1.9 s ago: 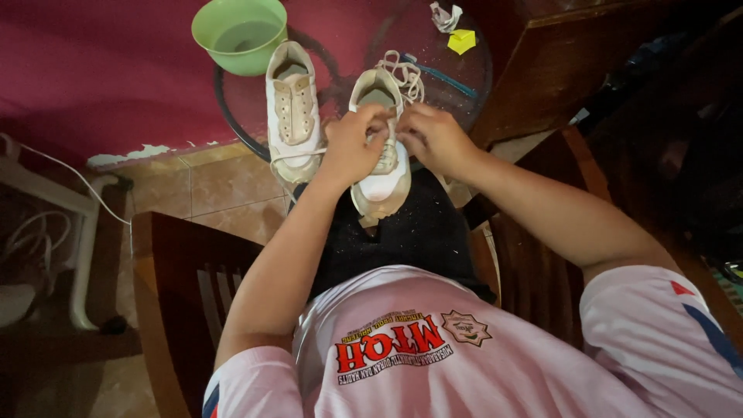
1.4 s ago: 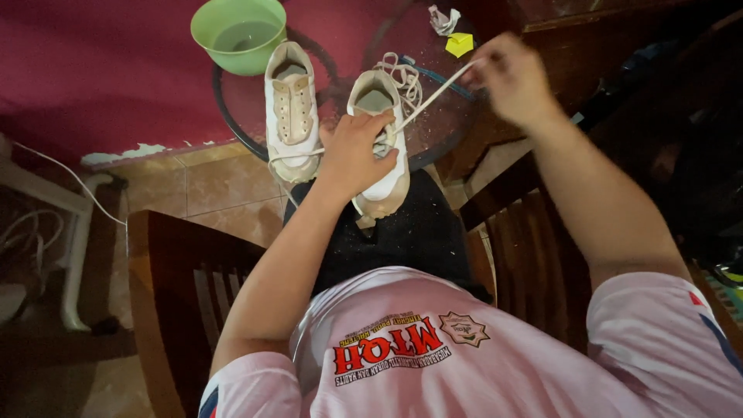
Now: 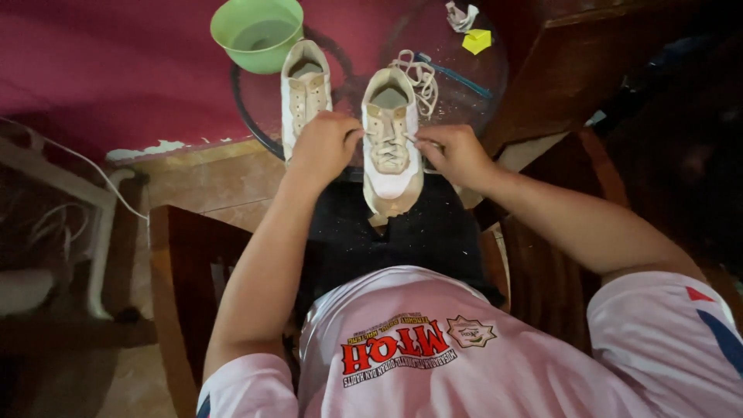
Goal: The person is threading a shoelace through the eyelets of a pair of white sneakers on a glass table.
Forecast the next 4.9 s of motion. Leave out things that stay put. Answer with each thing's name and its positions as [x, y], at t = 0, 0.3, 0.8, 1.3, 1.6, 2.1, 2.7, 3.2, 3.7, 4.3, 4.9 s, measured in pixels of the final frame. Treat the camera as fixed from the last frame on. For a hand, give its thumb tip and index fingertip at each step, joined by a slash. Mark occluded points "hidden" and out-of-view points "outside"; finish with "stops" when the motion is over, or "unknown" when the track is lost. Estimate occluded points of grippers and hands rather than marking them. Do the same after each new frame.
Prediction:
white shoelace: [389, 143] [387, 138] [386, 138] [386, 138] [384, 141] [404, 134] [386, 133] [385, 133] [384, 131] [373, 127] [343, 122]
left hand: [359, 133]/[359, 129] [351, 128]/[351, 124] [352, 132]/[351, 129] [347, 132]/[347, 125] [350, 127]/[350, 120] [385, 128]/[387, 124] [373, 122]/[366, 114] [381, 124]/[368, 114] [377, 124]/[366, 115] [337, 109]/[337, 106] [175, 100]/[177, 98]
right hand: [417, 143]/[413, 129] [425, 136]/[424, 135] [426, 137]/[421, 134] [425, 139]/[419, 134] [431, 126]/[422, 123] [420, 119]/[415, 110] [393, 115]/[390, 106] [388, 121]/[385, 114] [380, 120]/[377, 113] [394, 119]/[376, 113] [399, 125]/[373, 118]

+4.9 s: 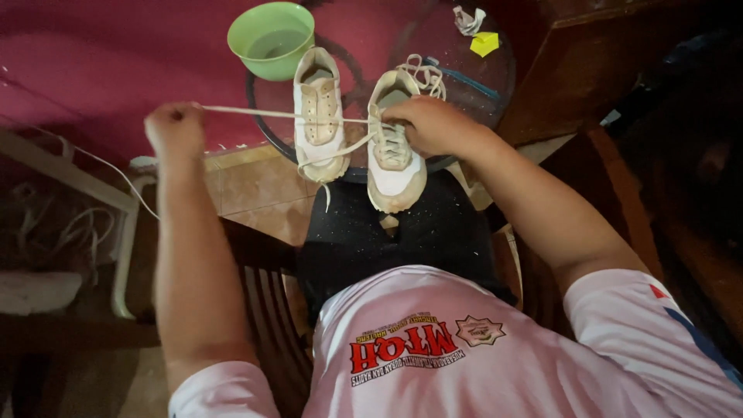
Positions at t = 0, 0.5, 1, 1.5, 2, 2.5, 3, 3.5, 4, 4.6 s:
white shoelace: [354, 124] [384, 137] [377, 133] [387, 151] [394, 123] [392, 132] [388, 131] [400, 134] stops
left hand: [196, 106]/[198, 104] [361, 137]/[366, 121] [347, 141]/[346, 129] [368, 143]/[388, 125] [321, 117]/[321, 111] [391, 135]/[388, 78] [372, 121]/[381, 109] [398, 121]/[404, 115] [398, 122]/[402, 113] [403, 137]/[409, 106]
right hand: [408, 126]/[383, 119] [403, 132]/[389, 121] [407, 133]/[394, 120] [382, 196]/[372, 169] [507, 135]/[493, 133] [395, 117]/[400, 104] [409, 111]/[392, 104] [416, 123]/[412, 111] [414, 118]/[408, 115] [414, 128]/[415, 121]

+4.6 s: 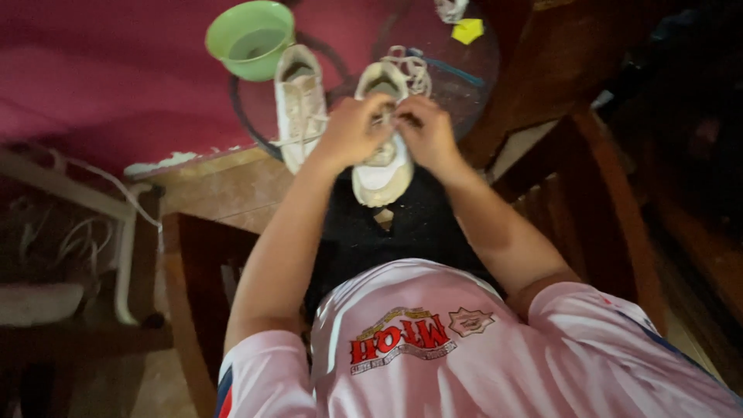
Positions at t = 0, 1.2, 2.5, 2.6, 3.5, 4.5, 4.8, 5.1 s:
left hand: [387, 131]/[391, 99] [366, 125]/[377, 96] [373, 125]/[365, 107] [375, 134]/[370, 107] [376, 142]/[368, 107] [373, 146]/[372, 104] [376, 151]/[372, 101] [371, 153]/[373, 113]

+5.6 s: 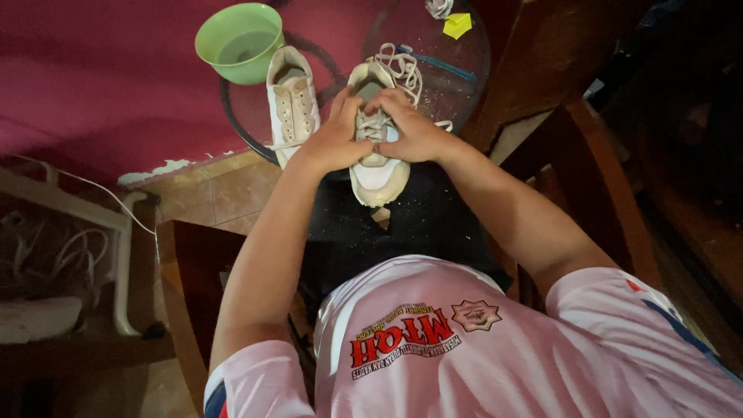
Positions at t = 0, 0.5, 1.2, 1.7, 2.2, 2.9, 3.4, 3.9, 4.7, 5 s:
left hand: [369, 150]/[363, 103] [369, 160]/[361, 94] [371, 131]/[364, 103] [366, 129]/[356, 112] [363, 132]/[362, 102] [364, 112]/[347, 98] [356, 112]/[344, 101] [357, 113]/[345, 105] [342, 109]/[339, 106] [319, 113]/[316, 112]
right hand: [378, 152]/[369, 114] [382, 156]/[366, 113] [380, 130]/[382, 119] [378, 121]/[379, 119] [393, 102]/[387, 80] [374, 100]/[368, 99] [363, 113]/[355, 105] [362, 112]/[355, 103] [368, 109]/[360, 94] [377, 108]/[365, 98]

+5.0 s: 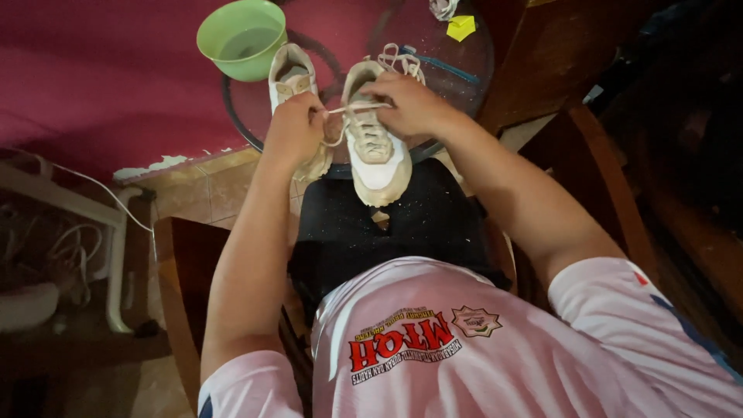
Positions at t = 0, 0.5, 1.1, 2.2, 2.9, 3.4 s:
white shoelace: [365, 121] [353, 120] [371, 123] [370, 119] [369, 122] [369, 154]
left hand: [323, 113]/[320, 111] [229, 127]/[224, 126] [350, 114]/[345, 105] [330, 112]/[326, 111] [338, 146]/[332, 139] [362, 171]/[373, 155]
right hand: [382, 109]/[370, 98] [386, 95]/[382, 107] [388, 101]/[381, 105] [391, 99]/[388, 106] [393, 104]/[386, 98] [370, 195]/[374, 147]

